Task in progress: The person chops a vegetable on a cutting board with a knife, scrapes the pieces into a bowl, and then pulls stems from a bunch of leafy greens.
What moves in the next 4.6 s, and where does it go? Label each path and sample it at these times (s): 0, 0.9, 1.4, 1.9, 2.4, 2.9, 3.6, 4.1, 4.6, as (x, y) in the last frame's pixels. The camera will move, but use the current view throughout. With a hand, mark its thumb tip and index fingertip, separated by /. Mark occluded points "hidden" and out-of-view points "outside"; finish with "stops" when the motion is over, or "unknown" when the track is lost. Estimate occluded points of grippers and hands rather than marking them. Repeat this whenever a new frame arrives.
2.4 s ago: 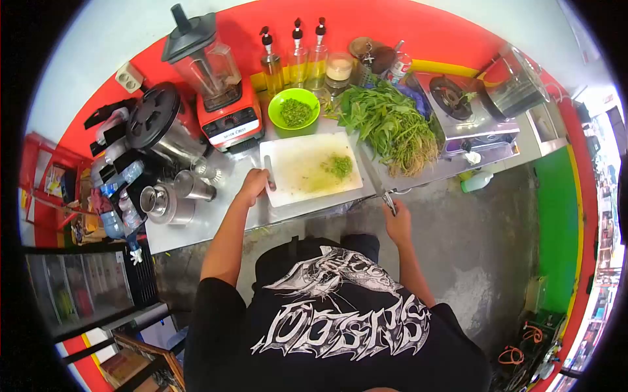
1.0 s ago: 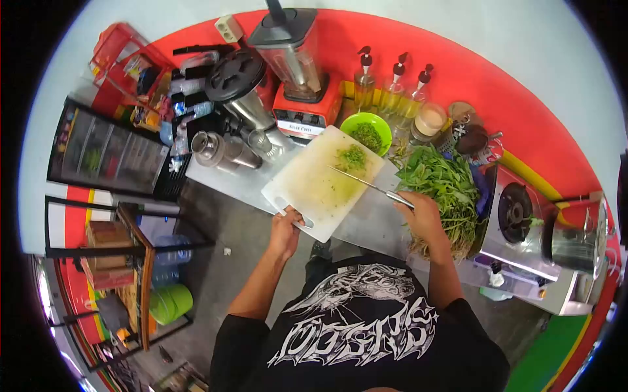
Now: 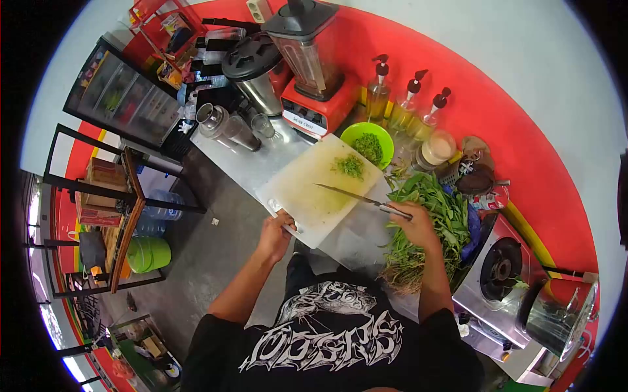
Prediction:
white plastic cutting board: (320, 189) (319, 192) (321, 191) (322, 191) (318, 191) (316, 192) (315, 196) (317, 200) (333, 213)
steel kitchen knife: (366, 200) (376, 177) (379, 181) (378, 170) (378, 180) (378, 174) (367, 178) (383, 174) (374, 161)
left hand: (288, 209)/(292, 211) (286, 211)/(290, 213) (291, 212)/(292, 213) (290, 210)/(291, 213) (286, 208)/(288, 212) (286, 210)/(288, 213) (287, 217)/(288, 213) (279, 214)/(280, 215) (294, 220)/(299, 227)
right hand: (393, 214)/(390, 201) (402, 187)/(399, 176) (394, 191)/(392, 179) (397, 184)/(397, 172) (392, 194)/(392, 183) (395, 191)/(396, 179) (380, 193)/(381, 181) (393, 186)/(394, 178) (389, 175)/(382, 180)

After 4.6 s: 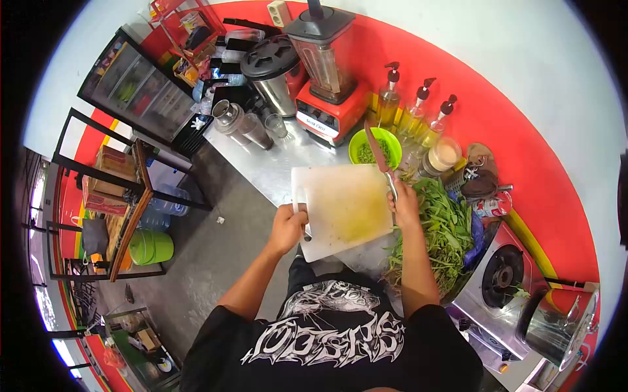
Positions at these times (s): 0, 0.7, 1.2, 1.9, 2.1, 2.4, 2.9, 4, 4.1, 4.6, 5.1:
white plastic cutting board: (341, 210) (343, 198) (337, 196) (320, 196) (322, 202) (326, 210) (335, 206) (341, 209) stops
steel kitchen knife: (383, 164) (397, 195) (397, 182) (371, 194) (363, 210) (346, 236) (343, 221) (363, 267) stops
left hand: (303, 214)/(307, 221) (307, 202)/(313, 207) (301, 199)/(300, 206) (280, 189)/(282, 195) (285, 190)/(288, 195) (295, 189)/(298, 194) (303, 184)/(314, 173) (385, 239)/(394, 240) (398, 252)/(409, 253) (422, 278)/(425, 276) (413, 298)/(417, 297)
right hand: (396, 177)/(389, 182) (411, 208)/(405, 212) (419, 198)/(421, 187) (401, 224)/(410, 220) (389, 242)/(398, 242) (362, 268)/(375, 263) (342, 256)/(362, 243) (405, 291)/(418, 287) (411, 296)/(425, 294) (414, 317)/(426, 314) (421, 310)/(424, 305)

